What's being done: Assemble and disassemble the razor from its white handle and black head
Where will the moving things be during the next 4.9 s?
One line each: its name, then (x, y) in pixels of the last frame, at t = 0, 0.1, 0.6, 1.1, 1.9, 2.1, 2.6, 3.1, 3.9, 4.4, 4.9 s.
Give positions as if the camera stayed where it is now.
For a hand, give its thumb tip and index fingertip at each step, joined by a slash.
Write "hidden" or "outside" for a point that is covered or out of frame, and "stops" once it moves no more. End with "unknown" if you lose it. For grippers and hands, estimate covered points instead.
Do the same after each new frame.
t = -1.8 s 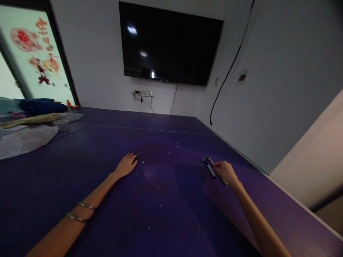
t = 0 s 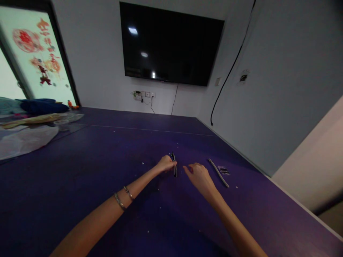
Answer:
razor with grey-white and black handle: (175, 165) (168, 163) (155, 163) stops
long white toothbrush-like handle: (219, 173) (219, 173) (219, 173) (218, 172) (181, 168) (169, 167) stops
small pack of black razor heads: (223, 171) (223, 171) (223, 171) (223, 171) (223, 171) (223, 171) (223, 171) (223, 171) (223, 169) (222, 169) (213, 166)
left hand: (176, 162)/(173, 169) (169, 160)/(166, 167) (156, 161)/(155, 163) (158, 162)/(153, 166) (157, 163)/(153, 166) (157, 163)/(154, 166) (158, 163)/(155, 166) (157, 158)/(154, 164) (152, 155)/(149, 160) stops
right hand: (186, 167)/(187, 172) (194, 166)/(195, 172) (221, 171)/(221, 173) (218, 174)/(223, 179) (181, 169)/(184, 174) (169, 167)/(172, 170) (167, 165)/(170, 167) (180, 162)/(180, 164) (225, 173)/(222, 164) (224, 172)/(220, 165) (213, 168)/(211, 160)

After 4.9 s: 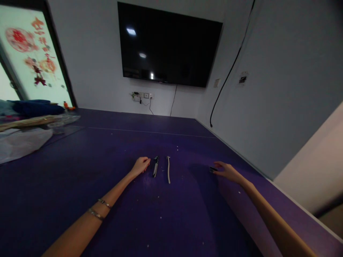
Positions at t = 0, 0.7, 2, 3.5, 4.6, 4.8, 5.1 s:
small pack of black razor heads: (214, 170) (178, 165) stops
left hand: (151, 159)/(149, 165) (151, 160)/(150, 166) (158, 170)/(154, 172) (140, 158)/(138, 154) (160, 162)/(155, 164) stops
right hand: (214, 172)/(212, 164) (179, 167)/(177, 158) (168, 172)/(170, 176) (191, 162)/(189, 159) stops

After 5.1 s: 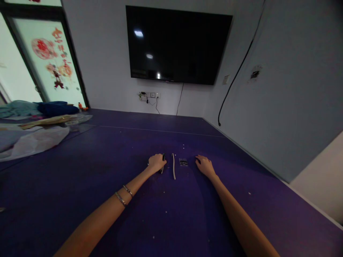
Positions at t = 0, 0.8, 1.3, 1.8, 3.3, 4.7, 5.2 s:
razor with grey-white and black handle: (163, 165) (156, 153) (157, 154) (157, 156) (166, 156) (168, 152) (167, 152)
long white toothbrush-like handle: (174, 166) (174, 166) (174, 166) (174, 166) (174, 166) (188, 141) (181, 148)
left hand: (165, 161)/(163, 163) (158, 149)/(158, 152) (158, 148)/(160, 154) (159, 149)/(159, 154) (169, 153)/(169, 154) (171, 154)/(167, 152) (172, 154)/(168, 152)
right hand: (197, 160)/(195, 157) (197, 160)/(195, 157) (197, 160)/(195, 157) (197, 160)/(195, 157) (198, 159)/(196, 155) (196, 145)/(193, 143) (189, 148)/(187, 148)

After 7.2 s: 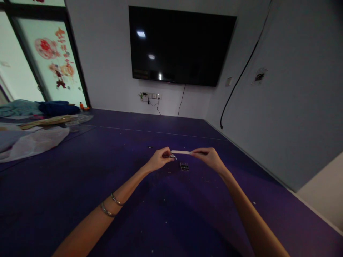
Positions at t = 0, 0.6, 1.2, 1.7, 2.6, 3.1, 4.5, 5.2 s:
long white toothbrush-like handle: (184, 152) (185, 152) (183, 154) (187, 153) (187, 155) (186, 155) (192, 145) (191, 151)
right hand: (193, 154)/(191, 153) (192, 154)/(191, 154) (192, 156)/(190, 155) (194, 155)/(192, 154) (194, 156)/(192, 156) (194, 156)/(192, 156) (199, 149)/(197, 148) (193, 159)/(192, 159)

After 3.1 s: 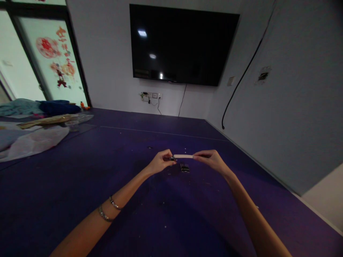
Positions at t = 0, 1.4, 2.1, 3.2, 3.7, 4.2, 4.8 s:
long white toothbrush-like handle: (187, 156) (192, 146) (192, 153) (184, 171) (184, 172) (186, 169) (182, 173)
left hand: (177, 164)/(171, 161) (178, 164)/(172, 161) (174, 156)/(172, 156) stops
right hand: (195, 157)/(192, 157) (200, 151)/(197, 149) (194, 161)/(193, 161) (186, 176)/(183, 183) (185, 176)/(182, 183) (186, 176)/(183, 183) (183, 177)/(180, 184)

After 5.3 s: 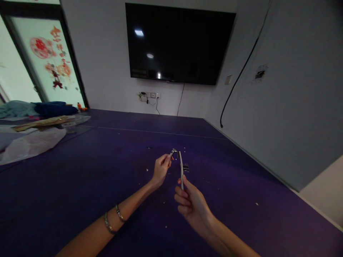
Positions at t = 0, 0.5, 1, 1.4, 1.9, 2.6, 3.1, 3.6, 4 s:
razor with grey-white and black handle: (171, 155) (173, 156) (172, 155) (172, 155) (169, 155) (172, 157) (173, 160) (174, 162) (176, 165)
long white toothbrush-like handle: (182, 171) (184, 166) (181, 170) (181, 170) (195, 153) (194, 157) (192, 161) (189, 163) (190, 160)
left hand: (171, 155)/(173, 161) (172, 157)/(175, 163) (172, 156)/(175, 162) (172, 157)/(175, 162) (172, 156)/(173, 160) (173, 157)/(176, 157) (174, 159)/(177, 163) (176, 160)/(178, 166) (178, 160)/(180, 165)
right hand: (182, 176)/(180, 182) (183, 173)/(181, 179) (182, 175)/(180, 182) (182, 175)/(180, 181) (194, 160)/(192, 165) (200, 158)/(202, 167) (197, 162)/(198, 170) (196, 163)/(197, 172) (196, 161)/(197, 169)

